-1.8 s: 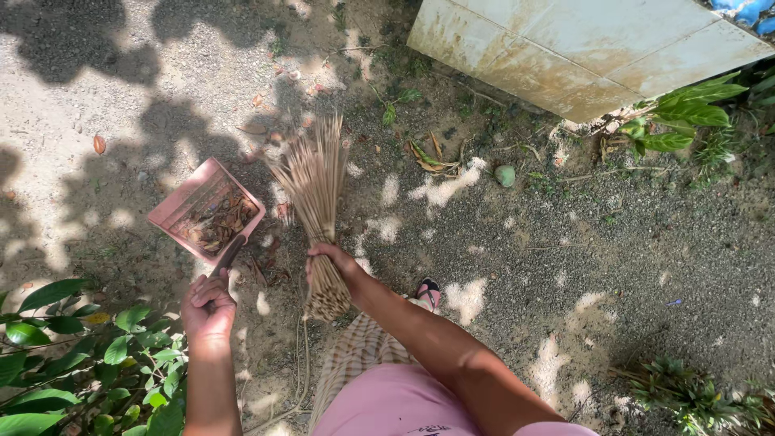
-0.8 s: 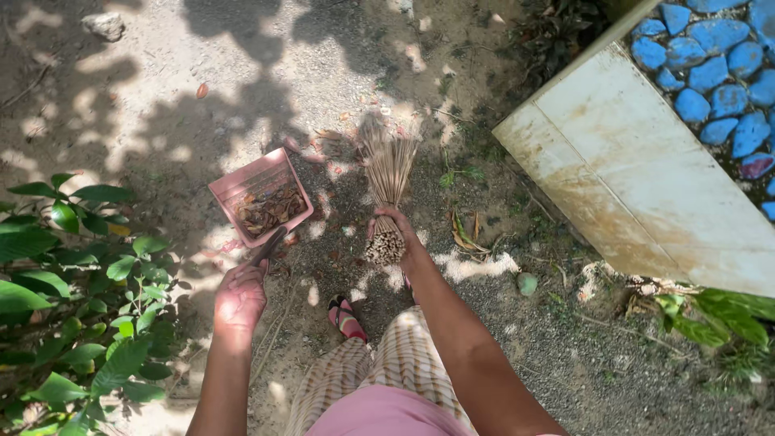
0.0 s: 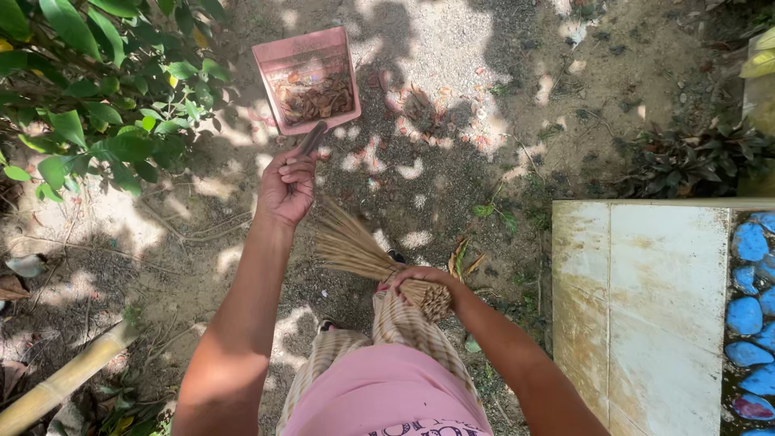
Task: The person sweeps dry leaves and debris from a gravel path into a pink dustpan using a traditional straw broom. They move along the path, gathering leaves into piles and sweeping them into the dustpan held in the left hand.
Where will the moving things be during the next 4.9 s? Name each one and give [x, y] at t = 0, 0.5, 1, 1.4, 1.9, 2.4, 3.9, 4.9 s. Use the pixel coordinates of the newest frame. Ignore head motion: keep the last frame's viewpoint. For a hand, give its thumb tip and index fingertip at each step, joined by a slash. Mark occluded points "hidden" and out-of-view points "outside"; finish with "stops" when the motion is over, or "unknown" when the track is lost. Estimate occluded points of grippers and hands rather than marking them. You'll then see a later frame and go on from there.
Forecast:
pink dustpan: [308, 82] [275, 101] [265, 78] [244, 32] outside outside outside outside
straw broom: [375, 258] [374, 241] [378, 175] [316, 181] [239, 180] [243, 127] outside [361, 45]
left hand: [292, 147]/[311, 149] [270, 162]/[290, 159] [258, 146]/[277, 145] [226, 103]/[248, 106] [164, 52]/[189, 56] [158, 34]/[180, 39] outside outside
right hand: [397, 278]/[395, 283] [398, 285]/[398, 261] [383, 235]/[394, 205] [344, 198]/[338, 199] [247, 185]/[242, 194] [236, 160]/[236, 165] [292, 19]/[285, 19] [349, 84]/[374, 99]

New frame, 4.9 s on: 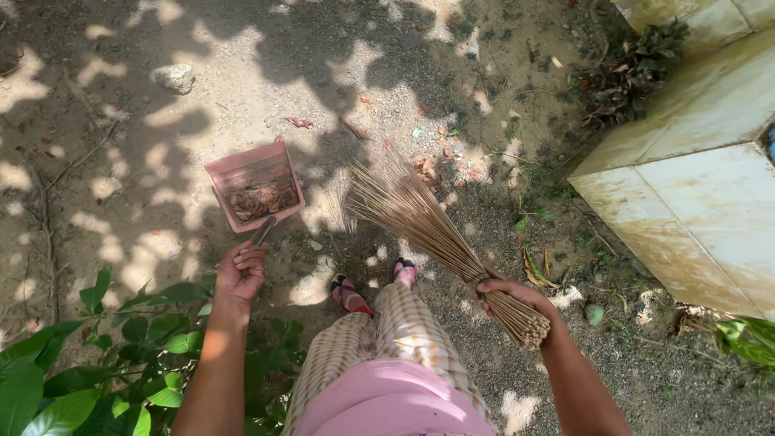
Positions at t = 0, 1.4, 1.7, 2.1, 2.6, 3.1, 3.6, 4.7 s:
pink dustpan: [256, 187] [380, 159] [371, 149] [365, 135] [364, 132] [363, 133] [367, 132] [396, 113]
straw broom: [442, 242] [490, 198] [514, 196] [448, 205] [404, 209] [450, 208] [443, 189] [529, 124]
pile of dry leaves: [426, 173] [426, 173] [426, 173] [390, 150] [392, 160] [377, 141] [377, 142] [365, 147]
left hand: [244, 242]/[263, 240] [352, 176]/[359, 181] [349, 158]/[350, 163] [348, 138]/[345, 142] [352, 135]/[352, 139] [350, 137]/[350, 139] [355, 130]/[352, 130] [373, 123]/[375, 126]
right hand: [482, 288]/[483, 269] [495, 238]/[498, 220] [496, 238]/[520, 232] [438, 254]/[459, 244] [375, 233]/[398, 238] [429, 250]/[463, 233] [440, 240]/[456, 228] [515, 151]/[531, 142]

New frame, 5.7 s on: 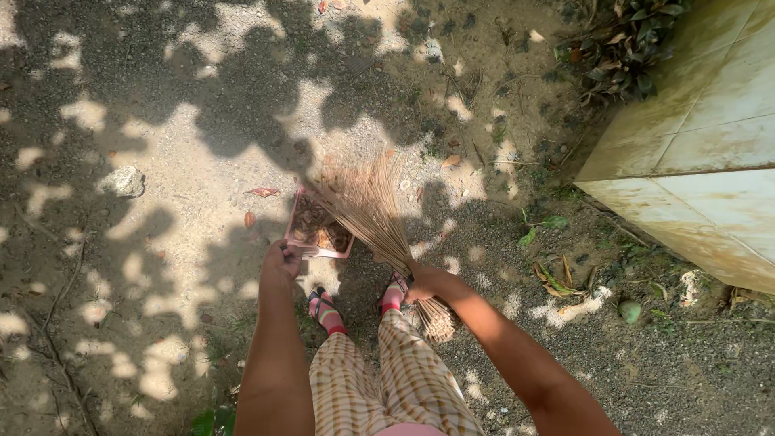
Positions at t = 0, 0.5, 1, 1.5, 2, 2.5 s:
pink dustpan: [321, 223] [315, 215] [315, 211] [316, 205] [308, 210] [251, 192]
straw broom: [387, 240] [463, 244] [459, 238] [458, 232] [371, 250] [315, 255]
pile of dry leaves: [320, 219] [315, 212] [318, 206] [319, 202] [310, 208] [258, 183]
left hand: [286, 234]/[286, 239] [282, 235]/[286, 239] [285, 228]/[286, 230] [289, 227]/[292, 226] [295, 230]/[293, 234] [249, 208]/[246, 214]
right hand: [410, 305]/[408, 255] [456, 304]/[479, 274] [479, 320]/[500, 278] [489, 303]/[492, 247] [376, 312]/[391, 270] [341, 335]/[351, 267]

